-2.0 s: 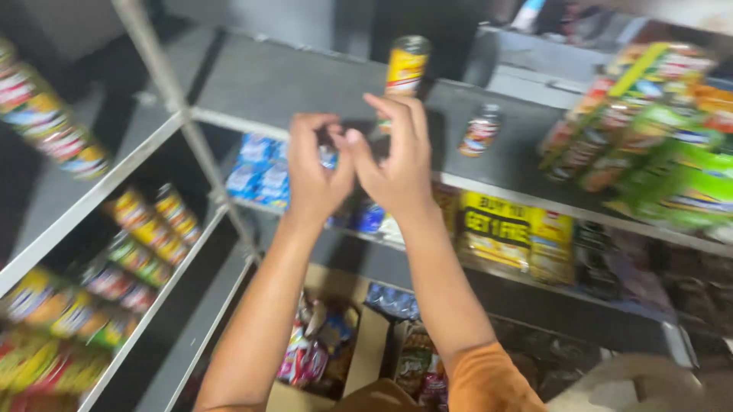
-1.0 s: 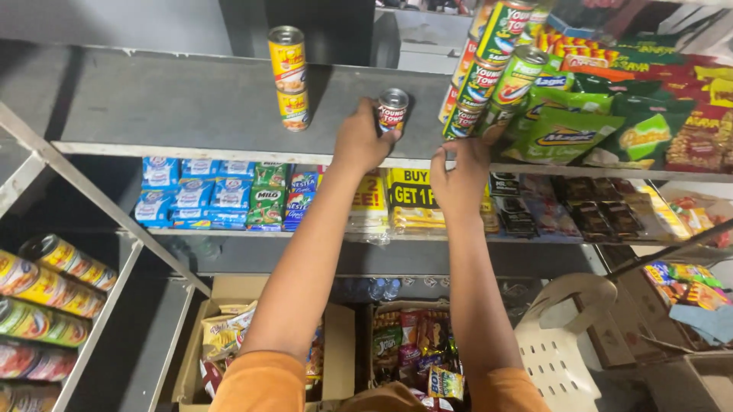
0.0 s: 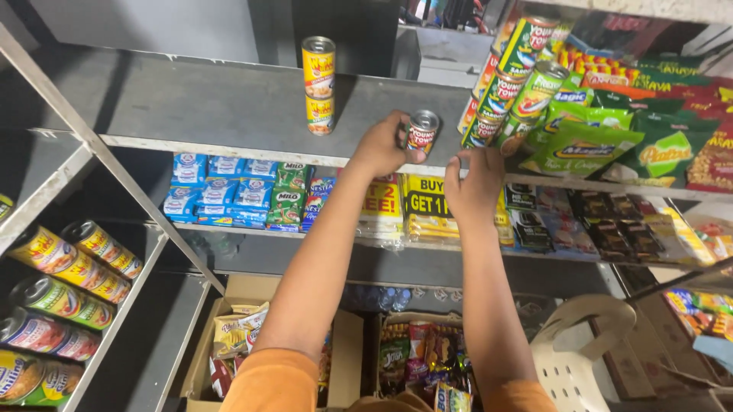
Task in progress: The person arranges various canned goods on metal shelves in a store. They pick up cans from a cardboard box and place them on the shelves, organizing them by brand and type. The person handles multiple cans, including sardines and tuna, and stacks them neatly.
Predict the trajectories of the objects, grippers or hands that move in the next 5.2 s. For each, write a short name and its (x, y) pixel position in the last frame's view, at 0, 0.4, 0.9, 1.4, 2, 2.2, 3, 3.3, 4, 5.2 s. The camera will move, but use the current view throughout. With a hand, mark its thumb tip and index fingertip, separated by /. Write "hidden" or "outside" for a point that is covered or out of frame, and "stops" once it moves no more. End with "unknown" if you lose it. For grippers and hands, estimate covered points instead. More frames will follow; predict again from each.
small red Young's Town can: (421, 135) (421, 133) (402, 112) (407, 119) (407, 119) (407, 119) (407, 119) hidden hidden hidden
stack of three green Young's Town sardine cans: (505, 87) (505, 87) (505, 87) (525, 83) (523, 73) (523, 76) (319, 132) (71, 181) outside outside
left hand: (422, 160)/(410, 124) (423, 158)/(412, 125) (405, 133)/(384, 106) (505, 86)/(477, 60) (527, 75)/(499, 61) (524, 81)/(503, 59) (353, 153)/(303, 107) (143, 183)/(65, 169) outside outside
right hand: (454, 161)/(461, 157) (456, 160)/(462, 159) (456, 160)/(463, 159) (476, 143)/(508, 127) (469, 134)/(503, 124) (473, 133)/(505, 123) (301, 193)/(347, 156) (116, 259)/(132, 190) outside outside

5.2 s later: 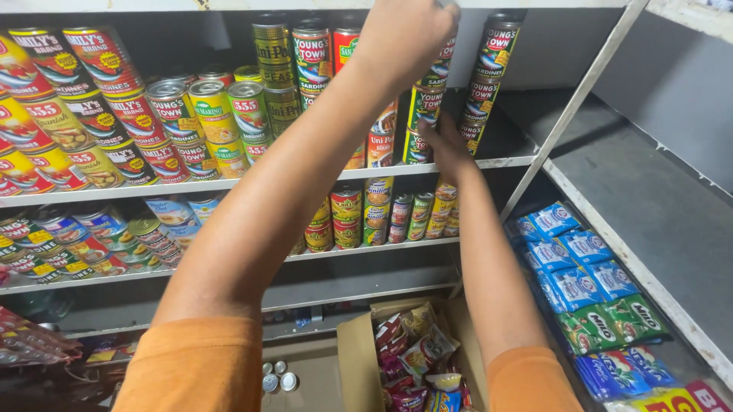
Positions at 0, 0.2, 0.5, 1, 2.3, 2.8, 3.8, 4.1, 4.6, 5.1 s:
right hand: (421, 118)/(423, 104) (443, 102)/(418, 100) (448, 98)/(422, 92) (440, 141)/(473, 120) outside outside outside outside outside outside

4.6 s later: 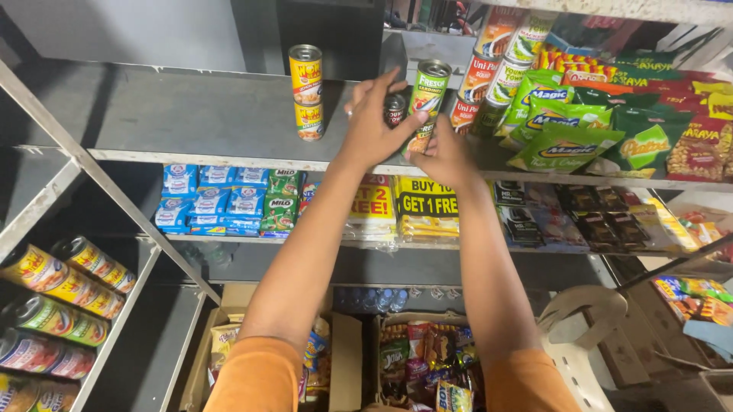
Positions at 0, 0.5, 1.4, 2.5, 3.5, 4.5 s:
stack of two yellow cans: (307, 94) (307, 94) (307, 94) (307, 94) (307, 94) (355, 85)
light green Fresca sardines can: (428, 90) (394, 81) (374, 117) (368, 116) (367, 122) (383, 127)
dark green Fresca tuna can: (419, 137) (422, 126) (422, 131) (419, 128) (411, 135) (425, 120)
left hand: (423, 113)/(396, 66) (399, 96)/(376, 68) (381, 134)/(359, 107) (373, 144)/(349, 109) (379, 136)/(353, 108) (338, 109)/(298, 95)

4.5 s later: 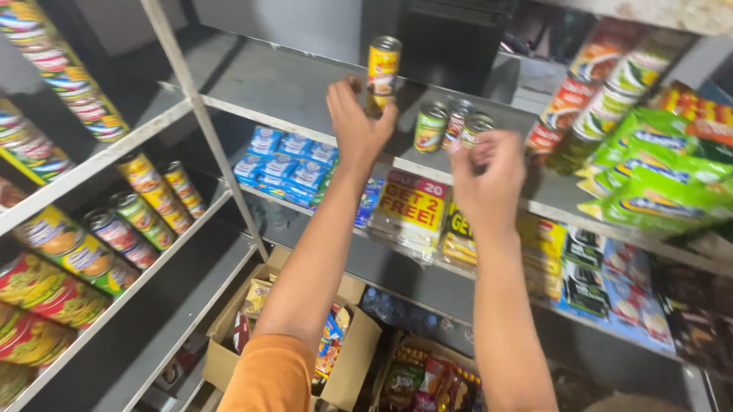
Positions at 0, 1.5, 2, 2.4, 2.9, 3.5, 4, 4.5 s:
stack of two yellow cans: (383, 76) outside outside (9, 198) (16, 176) outside outside outside
left hand: (396, 104)/(361, 85) (38, 231)/outside (38, 219)/outside (68, 209)/(19, 204) (73, 188)/(20, 177) (36, 173)/outside (21, 211)/outside (27, 235)/outside
right hand: (447, 146)/(479, 136) (42, 153)/(61, 107) (2, 162)/(13, 115) (8, 156)/(20, 116) (35, 152)/(46, 116) (30, 188)/(12, 155) (0, 171)/outside outside

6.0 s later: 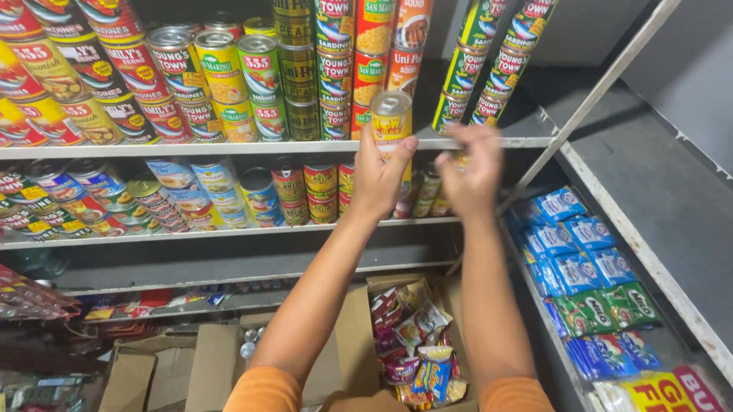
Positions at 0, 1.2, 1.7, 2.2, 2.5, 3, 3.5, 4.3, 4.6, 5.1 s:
stack of three green Young's Town sardine cans: (465, 66) (474, 53) (488, 59) (486, 48) (486, 48) (486, 48) (486, 48) (486, 48) (483, 52) (476, 54)
stack of two yellow cans: (392, 133) (420, 109) (415, 112) (454, 97) (452, 89) (426, 69) hidden hidden hidden hidden
left hand: (413, 141)/(395, 127) (441, 118)/(422, 100) (435, 122)/(415, 107) (453, 116)/(446, 92) (436, 133)/(414, 90) (388, 152)/(389, 137) stops
right hand: (441, 158)/(456, 130) (436, 113)/(471, 89) (454, 111)/(481, 96) (468, 118)/(455, 98) (452, 104)/(448, 95) (424, 81)/(423, 78) (421, 69)/(398, 62) (427, 78)/(417, 71) (452, 108)/(483, 98) (440, 112)/(470, 105)

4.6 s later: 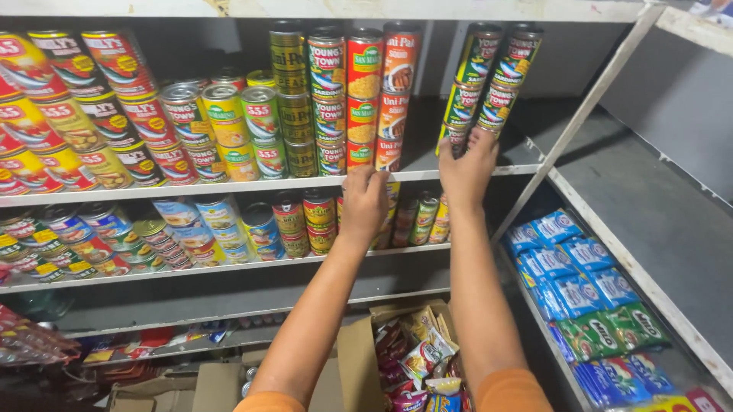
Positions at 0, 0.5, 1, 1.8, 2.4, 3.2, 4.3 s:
stack of three green Young's Town sardine cans: (468, 92) (462, 92) (437, 100) (426, 103) stops
stack of three green Young's Town sardine cans: (504, 89) (504, 89) (504, 89) (504, 89) (504, 89) (492, 97) (461, 97)
left hand: (382, 185)/(385, 174) (382, 184)/(385, 173) (384, 185)/(386, 175) (387, 185)/(387, 174) (409, 176)/(415, 165) stops
right hand: (443, 140)/(472, 130) (433, 144)/(461, 137) (410, 154)/(440, 146) (401, 159)/(428, 148) (473, 137)/(520, 117) (469, 142)/(482, 125) (445, 146)/(450, 121)

